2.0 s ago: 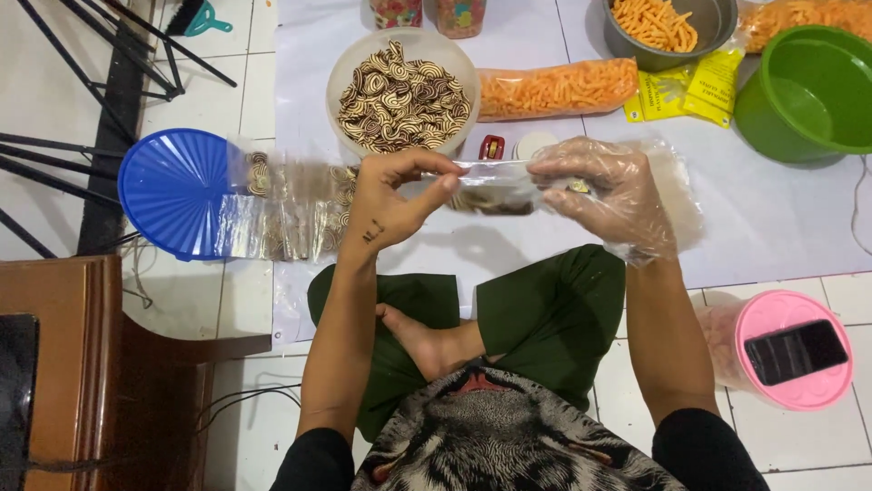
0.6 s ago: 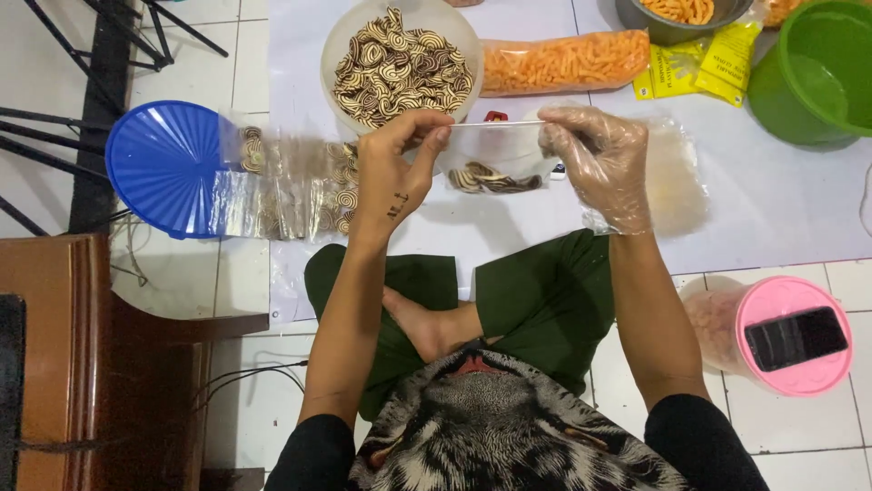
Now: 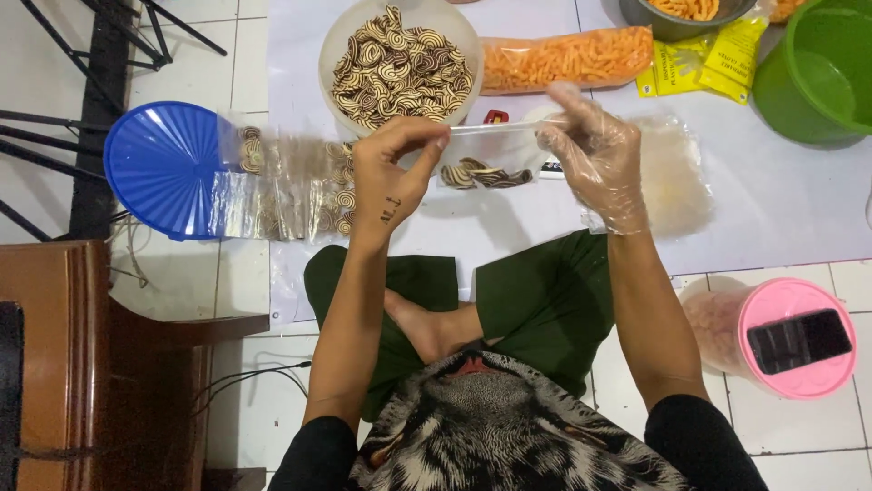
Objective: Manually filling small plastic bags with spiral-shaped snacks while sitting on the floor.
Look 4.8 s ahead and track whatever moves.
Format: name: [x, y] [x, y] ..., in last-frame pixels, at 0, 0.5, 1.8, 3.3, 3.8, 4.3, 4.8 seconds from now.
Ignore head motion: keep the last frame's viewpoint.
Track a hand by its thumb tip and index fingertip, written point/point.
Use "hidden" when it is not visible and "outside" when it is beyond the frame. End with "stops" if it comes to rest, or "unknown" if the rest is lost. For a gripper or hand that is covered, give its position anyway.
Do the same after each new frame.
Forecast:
clear plastic bag with spiral snacks: [490, 160] [499, 166] [497, 157] [488, 148] [476, 181] [471, 215] [532, 192]
left hand: [445, 144]/[446, 130] [443, 138]/[460, 131] [454, 143]/[452, 110] [436, 135]/[446, 133] [452, 169]/[442, 102] [451, 198]/[451, 178] [341, 288]/[301, 299]
right hand: [537, 140]/[552, 91] [555, 124]/[541, 120] [549, 131]/[559, 95] [550, 137]/[539, 132] [486, 154]/[487, 157] [475, 193]/[475, 194] [539, 187]/[541, 187]

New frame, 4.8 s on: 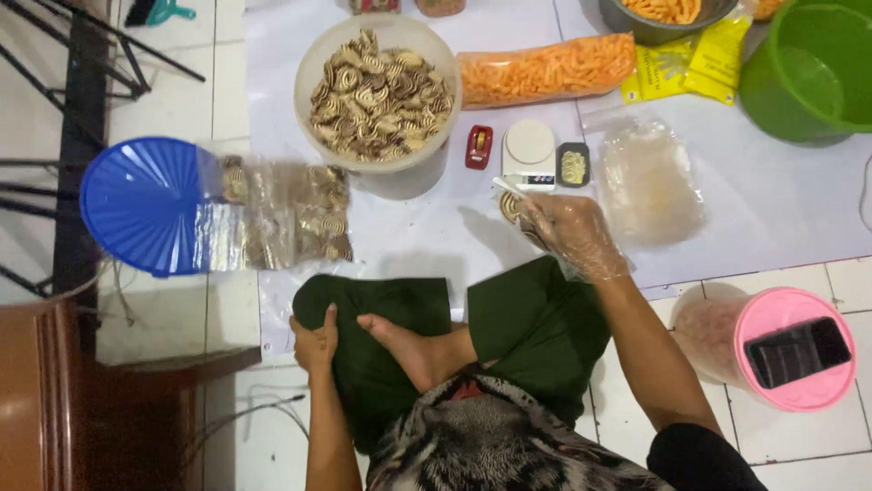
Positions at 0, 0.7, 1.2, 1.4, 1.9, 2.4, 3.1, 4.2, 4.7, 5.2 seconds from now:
clear plastic bag with spiral snacks: [520, 213] [591, 194] [584, 193] [569, 197] [547, 205] [543, 214] [554, 217] [512, 220] [509, 236] [510, 246]
left hand: [332, 306]/[293, 318] [416, 228]/[419, 222] [456, 153]/[454, 158] [462, 152]/[463, 164] [465, 158]/[469, 168] [468, 164]/[467, 169] [459, 179]/[460, 184] [496, 187]/[497, 189] [496, 225]/[506, 224] [501, 211]/[513, 204]
right hand: [528, 208]/[530, 207] [612, 184]/[605, 187] [610, 191]/[603, 187] [588, 195]/[585, 191] [562, 203]/[556, 200] [558, 211]/[553, 208] [569, 216]/[563, 212] [533, 200]/[526, 197] [544, 196]/[534, 191] [527, 207]/[514, 203]

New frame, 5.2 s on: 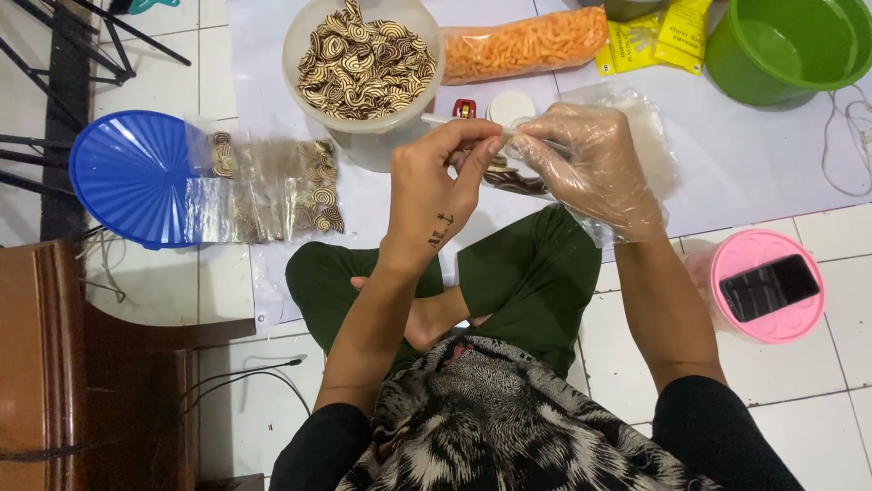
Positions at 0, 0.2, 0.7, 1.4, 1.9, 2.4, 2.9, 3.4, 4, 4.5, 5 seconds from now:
clear plastic bag with spiral snacks: [504, 164] [503, 165] [498, 182] [352, 238] [223, 186] [248, 159] [242, 164] stops
left hand: [494, 139]/[504, 131] [491, 141]/[484, 121] [487, 152]/[488, 141] [332, 242]/[334, 246] [221, 184]/[224, 188] [243, 162]/[249, 167] [318, 180]/[322, 173] [515, 216]/[506, 233] [529, 228]/[513, 243] [534, 237]/[538, 236] [505, 279]/[513, 233]
right hand: [518, 137]/[506, 134] [514, 144]/[502, 142] [500, 159]/[494, 156] [412, 198]/[406, 178] [399, 230]/[392, 222] [404, 226]/[402, 220] [445, 159]/[434, 158] [540, 119]/[536, 101] [593, 115]/[545, 110] [655, 135]/[603, 90] [527, 146]/[516, 142]

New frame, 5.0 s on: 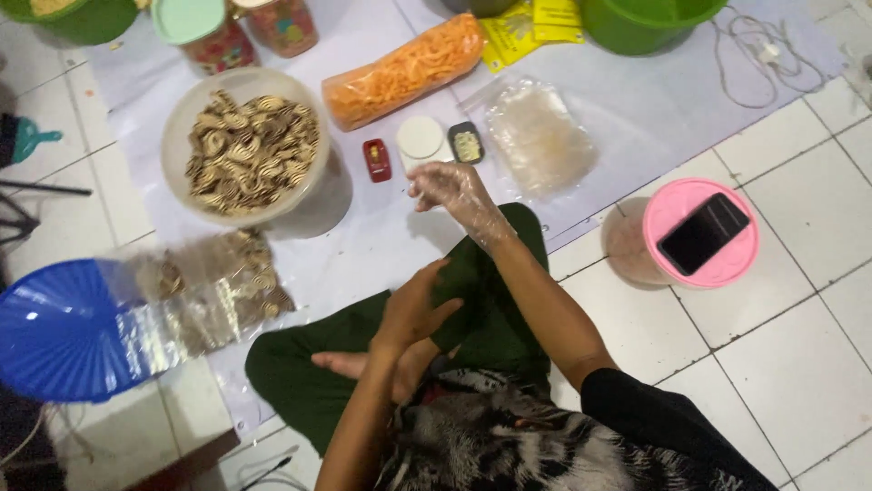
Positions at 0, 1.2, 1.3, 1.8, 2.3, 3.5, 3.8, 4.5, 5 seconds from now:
clear plastic bag: hidden [522, 115] [468, 134] [314, 189] [348, 231] [333, 264] [327, 279] [253, 273] [249, 272]
left hand: [453, 308]/[445, 261] [392, 277]/[382, 254] [386, 254]/[375, 230] [281, 226]/[285, 212] [290, 235]/[289, 226] [334, 292]/[333, 274] [340, 279]/[313, 272] [249, 301]/[246, 281] [243, 285]/[237, 271]
right hand: [418, 183]/[410, 179] [531, 102]/[517, 107] [501, 132]/[481, 143] [449, 163]/[368, 198] [400, 197]/[405, 219] [349, 262]/[346, 209] [320, 251]/[315, 252] [270, 126]/[244, 104] [281, 122]/[270, 120]

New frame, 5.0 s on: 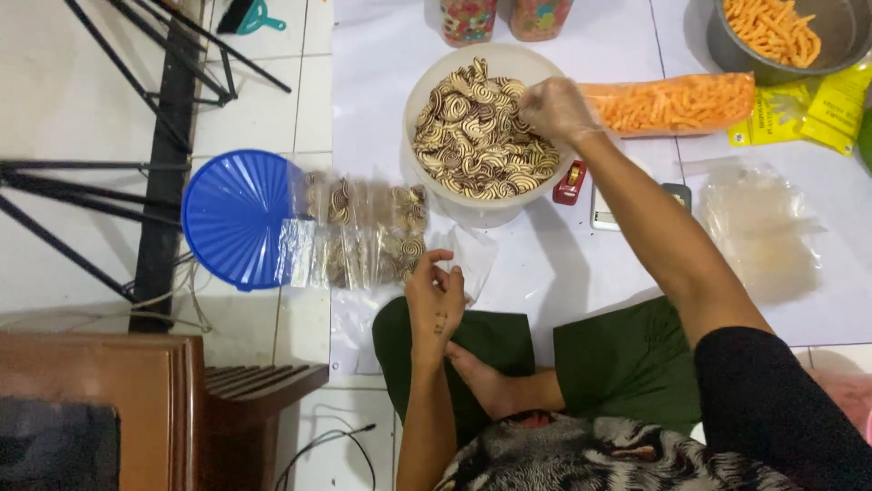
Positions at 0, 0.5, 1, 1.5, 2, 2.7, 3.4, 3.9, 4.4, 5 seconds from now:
clear plastic bag: [466, 262] [471, 271] [457, 255] [446, 250] [453, 255] [467, 262] [466, 286] [441, 283] [454, 283] [454, 273]
spiral snack piece: hidden hidden hidden [514, 113] [524, 118] [509, 203] [448, 278] [431, 262] [448, 269] [441, 260]
left hand: [456, 273]/[454, 256] [458, 258]/[459, 250] [451, 263]/[448, 247] [440, 252]/[439, 235] [442, 247]/[437, 231] [453, 266]/[451, 249] [441, 267]/[443, 270] [418, 257]/[421, 256] [430, 261]/[436, 259] [417, 258]/[431, 246]
right hand: [530, 115]/[521, 109] [482, 244]/[484, 234] [522, 102]/[503, 91] [525, 104]/[523, 101] [545, 105]/[544, 111] [502, 209]/[499, 206] [483, 162]/[482, 152] [466, 163]/[449, 138] [460, 133]/[459, 128] [442, 164]/[447, 143]

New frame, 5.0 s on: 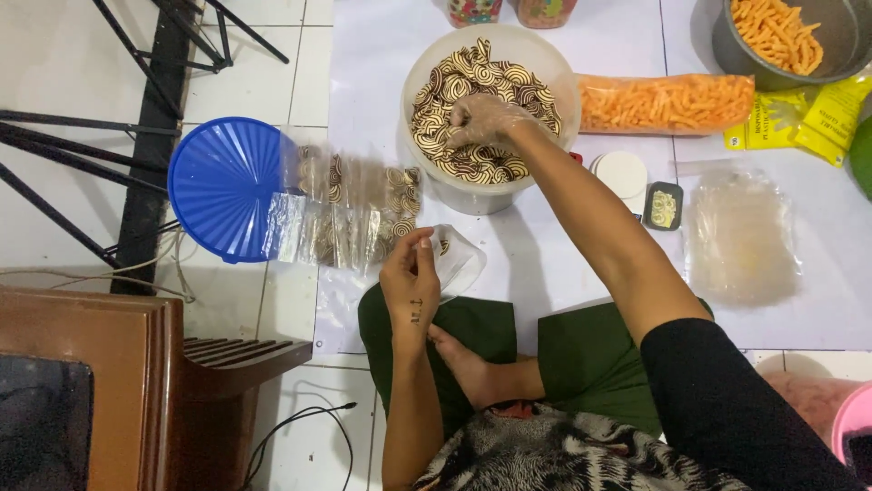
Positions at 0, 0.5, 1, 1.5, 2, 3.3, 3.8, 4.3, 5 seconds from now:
clear plastic bag: [455, 259] [452, 258] [452, 256] [450, 252] [470, 255] [513, 282] [540, 261] [522, 253] [454, 243]
left hand: [419, 241]/[433, 231] [423, 243]/[428, 227] [424, 242]/[427, 226] [424, 242]/[426, 222] [436, 223]/[444, 211] [445, 236]/[453, 213] [479, 260]/[491, 221] [501, 288]/[511, 252] [400, 255]/[428, 233]
right hand: [448, 151]/[453, 130] [474, 144]/[480, 130] [494, 153]/[470, 128] [488, 122]/[485, 99] [496, 224]/[485, 219] [564, 281]/[537, 293] [591, 244]/[581, 218] [585, 223]/[544, 200] [579, 95]/[553, 78]

